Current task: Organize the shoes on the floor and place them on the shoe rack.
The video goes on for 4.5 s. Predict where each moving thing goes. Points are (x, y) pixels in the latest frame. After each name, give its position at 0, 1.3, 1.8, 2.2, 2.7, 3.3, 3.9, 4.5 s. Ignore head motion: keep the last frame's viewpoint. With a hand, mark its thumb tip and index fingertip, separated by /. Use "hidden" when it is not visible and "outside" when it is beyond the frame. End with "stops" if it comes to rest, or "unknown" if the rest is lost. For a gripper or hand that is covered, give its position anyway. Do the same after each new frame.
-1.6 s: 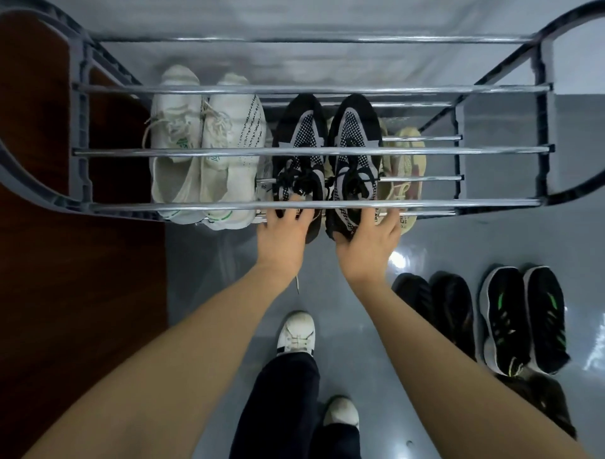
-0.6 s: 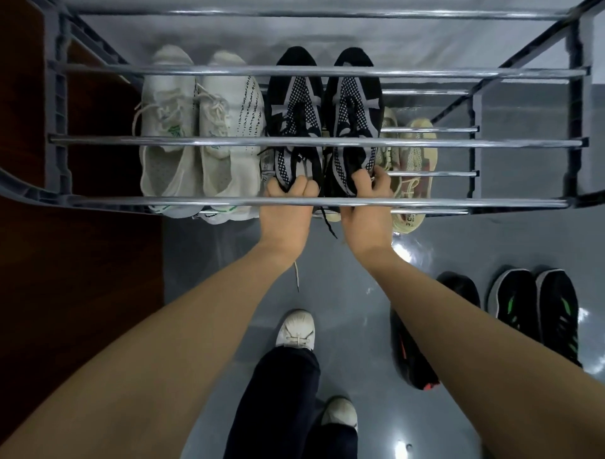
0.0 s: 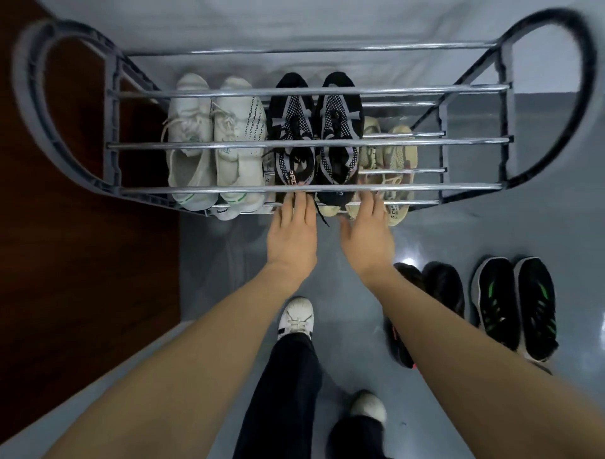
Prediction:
black sneaker with red heel tab: (403, 322) (419, 326) (402, 310) (397, 310) (370, 287) stops
black sneaker with red heel tab: (444, 289) (459, 329) (443, 317) (435, 310) (405, 285) (407, 288) (408, 289) (412, 296)
left hand: (307, 231)/(305, 186) (432, 347)/(424, 332) (414, 320)/(419, 299) (403, 312)/(409, 306) (382, 301)/(387, 285) (385, 326)/(387, 316) (381, 338)/(381, 317) (380, 330)/(383, 319)
right hand: (343, 214)/(364, 188) (453, 340)/(464, 330) (434, 317)/(445, 304) (438, 309)/(436, 301) (408, 295)/(413, 283) (416, 324)/(418, 316) (413, 341)/(410, 319) (416, 335)/(410, 323)

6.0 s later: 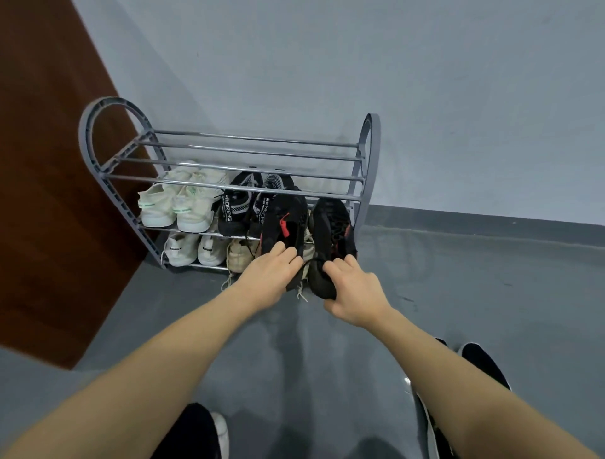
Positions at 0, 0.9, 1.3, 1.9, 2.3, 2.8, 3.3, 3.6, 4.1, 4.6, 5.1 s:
black sneaker with red heel tab: (285, 232) (302, 207) (303, 203) (301, 206) stops
black sneaker with red heel tab: (331, 241) (335, 212) (338, 210) (336, 213) (335, 212) stops
black sneaker with green stripes: (437, 416) (437, 416) (437, 416) (437, 416) (437, 416) (437, 416) (437, 416) (437, 416) (451, 412) (434, 401) (358, 355)
black sneaker with green stripes: (483, 365) (483, 365) (483, 365) (483, 365) (483, 365) (483, 365) (483, 365) (483, 365) (494, 417) (473, 414) (389, 359)
left hand: (265, 301)/(283, 275) (289, 254)/(301, 224) (303, 245)/(294, 224) (291, 246)/(298, 228) (287, 244)/(299, 224) (283, 245)/(298, 228) (309, 264)/(316, 243) (369, 318)/(371, 309) (443, 421)/(452, 391) (415, 370)/(424, 367) (356, 341)/(368, 332)
right hand: (325, 297)/(326, 276) (328, 249)/(326, 228) (330, 246)/(333, 227) (327, 252)/(324, 231) (336, 247)/(329, 230) (331, 247)/(322, 231) (348, 276)/(345, 256) (401, 327)/(400, 319) (472, 409)/(489, 411) (458, 402)/(456, 401) (371, 350)/(372, 350)

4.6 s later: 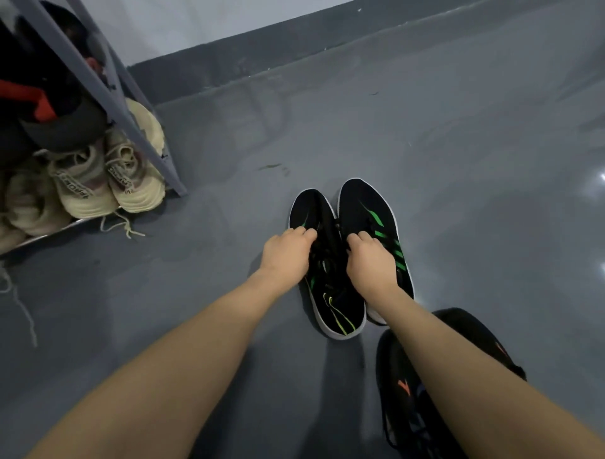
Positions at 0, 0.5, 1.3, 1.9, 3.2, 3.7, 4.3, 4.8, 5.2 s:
black sneaker with green stripes: (325, 264) (211, 270) (204, 270) (210, 270) hidden hidden hidden outside outside
black sneaker with green stripes: (375, 248) (269, 245) (264, 246) (269, 245) hidden hidden outside outside outside
left hand: (300, 241)/(310, 233) (214, 251)/(226, 231) (234, 320)/(222, 312) (239, 329)/(236, 302) unknown
right hand: (354, 247)/(353, 248) (239, 250)/(244, 249) (274, 306)/(278, 303) (293, 302)/(275, 286) unknown

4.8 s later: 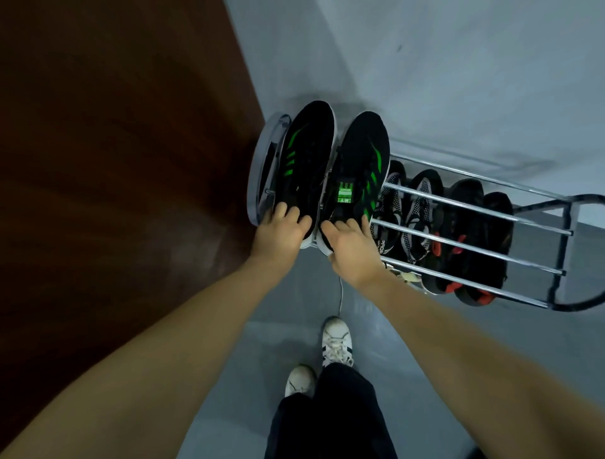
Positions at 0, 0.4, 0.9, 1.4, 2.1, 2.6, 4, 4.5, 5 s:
left hand: (273, 260)/(291, 242) (294, 239)/(307, 209) (345, 343)/(347, 308) unknown
right hand: (336, 248)/(326, 229) (346, 253)/(339, 223) (424, 376)/(413, 348) unknown

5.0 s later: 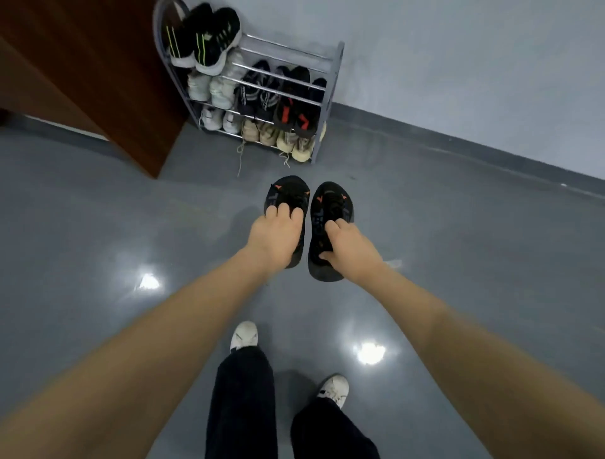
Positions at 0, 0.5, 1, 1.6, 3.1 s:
black sneaker with orange marks: (286, 220) (220, 79) outside (239, 3) (253, 56)
black sneaker with orange marks: (331, 230) (275, 104) (280, 19) (274, 22) (283, 71)
left hand: (281, 247)/(288, 217) (192, 84)/(207, 45) outside (207, 24)/(223, 3) (237, 65)/(246, 61)
right hand: (320, 248)/(327, 234) (247, 92)/(256, 76) outside outside (265, 81)/(260, 72)

